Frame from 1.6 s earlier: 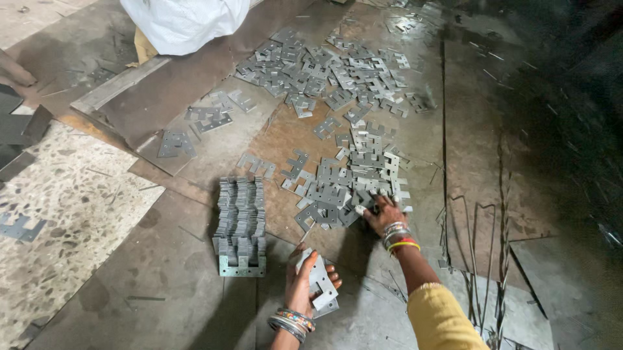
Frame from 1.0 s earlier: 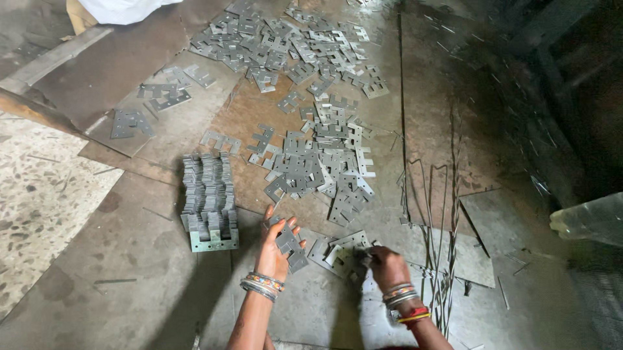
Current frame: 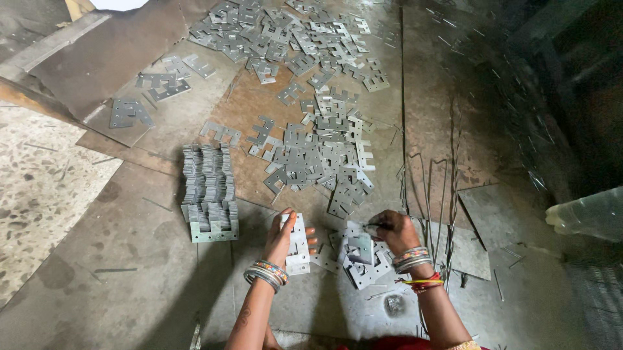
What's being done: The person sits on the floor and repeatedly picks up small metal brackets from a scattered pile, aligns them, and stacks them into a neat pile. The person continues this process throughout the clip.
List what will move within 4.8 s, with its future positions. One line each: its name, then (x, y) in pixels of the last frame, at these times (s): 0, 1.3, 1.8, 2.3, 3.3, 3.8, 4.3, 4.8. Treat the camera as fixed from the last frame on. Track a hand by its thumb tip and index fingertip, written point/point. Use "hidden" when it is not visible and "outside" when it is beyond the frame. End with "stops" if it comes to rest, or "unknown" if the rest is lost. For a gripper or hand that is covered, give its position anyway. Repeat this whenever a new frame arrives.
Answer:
bunch of notched metal brackets: (297, 245) (295, 241) (301, 241) (303, 248) (311, 244) (305, 243) (308, 252) (301, 252)
left hand: (293, 215)/(294, 211) (278, 211)/(286, 204) (284, 207)/(296, 212) (295, 214)/(291, 212) (314, 235)/(302, 208) (307, 223)/(299, 206) (297, 218)/(303, 218) (302, 220)/(298, 216)
right hand: (376, 231)/(372, 222) (355, 239)/(351, 229) (370, 269)/(367, 250) (369, 281)/(364, 257) (369, 257)/(384, 242) (368, 258)/(383, 245) (359, 255)/(357, 239) (372, 243)/(372, 233)

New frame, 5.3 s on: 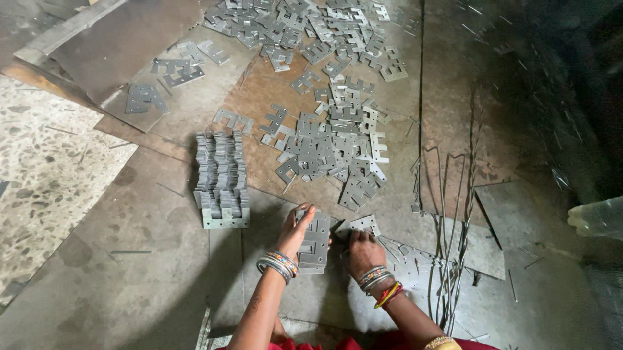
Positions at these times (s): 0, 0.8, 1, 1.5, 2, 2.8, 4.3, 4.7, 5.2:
bunch of notched metal brackets: (313, 242) (307, 240) (308, 240) (307, 238) (307, 239) (309, 238) (310, 239) (311, 244) (335, 265)
E-shaped metal bracket: (365, 226) (359, 231) (337, 217) hidden hidden hidden hidden hidden hidden
E-shaped metal bracket: hidden hidden hidden hidden (387, 210) (387, 210) (373, 228) (323, 239) hidden
left hand: (310, 209)/(310, 208) (300, 203)/(304, 210) (304, 203)/(306, 205) (297, 201)/(303, 207) (301, 200)/(308, 214) (294, 197)/(310, 212) (303, 205)/(296, 203) (316, 218)/(301, 206) (319, 271)/(332, 222)
right hand: (346, 249)/(355, 235) (374, 233)/(365, 219) (362, 231)/(354, 217) (374, 205)/(365, 183) (342, 206)/(351, 190) (340, 219)/(359, 206) (380, 240)/(380, 217) (353, 245)/(347, 239) (330, 283)/(343, 244)

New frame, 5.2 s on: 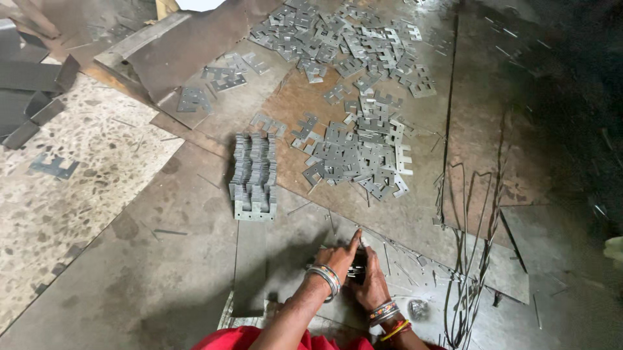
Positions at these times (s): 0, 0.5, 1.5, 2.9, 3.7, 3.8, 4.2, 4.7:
bunch of notched metal brackets: (356, 264) (329, 248) (339, 253) (253, 217) (259, 216) (260, 213) (254, 217) (254, 217)
left hand: (341, 269)/(357, 223) (306, 213)/(319, 215) (331, 227)/(335, 220) (252, 224)/(258, 204) (263, 217)/(268, 190) (269, 216)/(275, 187) (296, 229)/(297, 191) (318, 273)/(315, 234)
right hand: (350, 282)/(366, 246) (332, 266)/(353, 234) (337, 266)/(358, 237) (304, 226)/(301, 208) (376, 206)/(383, 195) (376, 203)/(381, 193) (391, 251)/(391, 238) (392, 243)/(392, 234)

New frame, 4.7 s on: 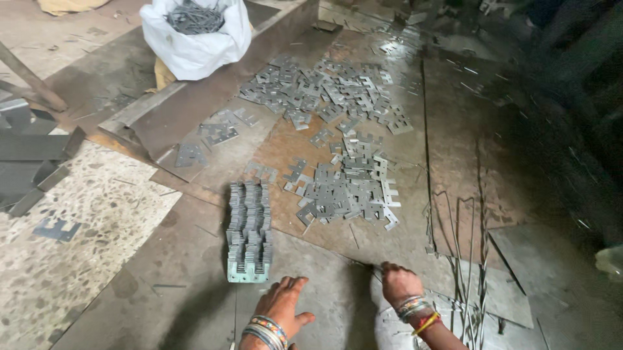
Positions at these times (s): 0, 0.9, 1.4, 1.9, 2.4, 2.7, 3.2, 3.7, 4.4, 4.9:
bunch of notched metal brackets: hidden hidden hidden hidden hidden hidden (330, 275) (330, 295) (318, 280) (322, 285)
E-shaped metal bracket: (261, 171) (261, 171) (261, 171) (301, 228) hidden hidden hidden hidden hidden hidden
left hand: (311, 317)/(304, 277) (319, 304)/(320, 282) (321, 312)/(321, 286) (325, 326)/(323, 289) (329, 321)/(325, 283) (328, 314)/(322, 280) (333, 295)/(324, 276) (322, 255)/(340, 273) (318, 261)/(320, 259) (324, 268)/(322, 253)
right hand: (387, 277)/(386, 268) (287, 182)/(284, 174) (284, 184)/(291, 168) (321, 258)/(326, 234) (371, 235)/(375, 213) (370, 264)/(373, 243) (368, 286)/(383, 275) (370, 284)/(375, 263) (382, 273)/(380, 264) (355, 270)/(365, 257)

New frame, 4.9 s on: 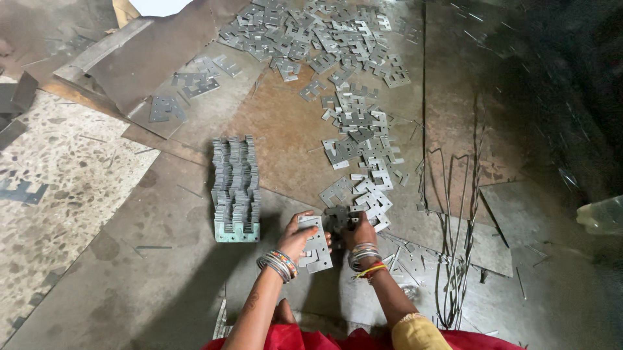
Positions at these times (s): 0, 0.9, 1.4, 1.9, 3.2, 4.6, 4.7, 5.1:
bunch of notched metal brackets: (314, 244) (311, 240) (316, 236) (313, 240) (296, 227) (300, 225) (297, 227) (302, 232)
E-shaped metal bracket: hidden hidden hidden hidden hidden (329, 229) (331, 268) (325, 227)
left hand: (316, 228)/(314, 213) (311, 217)/(306, 211) (313, 216)/(312, 207) (295, 203)/(314, 210) (270, 197)/(284, 197) (273, 198)/(288, 200) (270, 197)/(291, 201) (276, 201)/(300, 205)
right hand: (345, 229)/(355, 216) (369, 212)/(370, 204) (388, 206)/(390, 197) (356, 220)/(361, 202) (349, 271)/(348, 261) (333, 249)/(322, 237) (347, 262)/(333, 248) (355, 237)/(350, 222)

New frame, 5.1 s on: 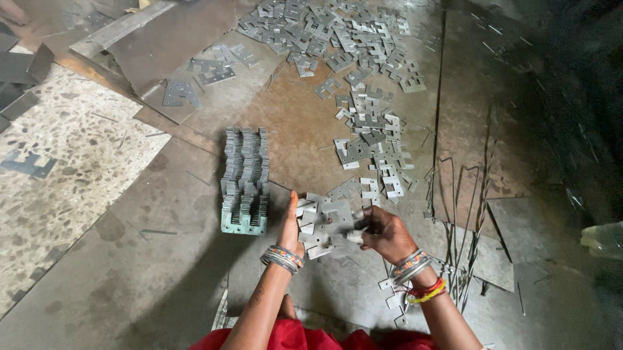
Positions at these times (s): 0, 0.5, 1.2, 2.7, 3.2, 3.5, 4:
bunch of notched metal brackets: (313, 227) (332, 227) (330, 250) (244, 243) (243, 214) (242, 214) (247, 213)
left hand: (291, 193)/(313, 199) (328, 240)/(333, 211) (328, 255)/(324, 227) (240, 250)/(240, 239) (240, 211)/(243, 208) (243, 218)/(237, 199) (247, 224)/(206, 171)
right hand: (365, 236)/(362, 221) (357, 272)/(363, 254) (340, 260)/(351, 236) (339, 259)/(354, 237) (338, 257)/(347, 238) (332, 260)/(343, 240) (264, 230)/(281, 187)

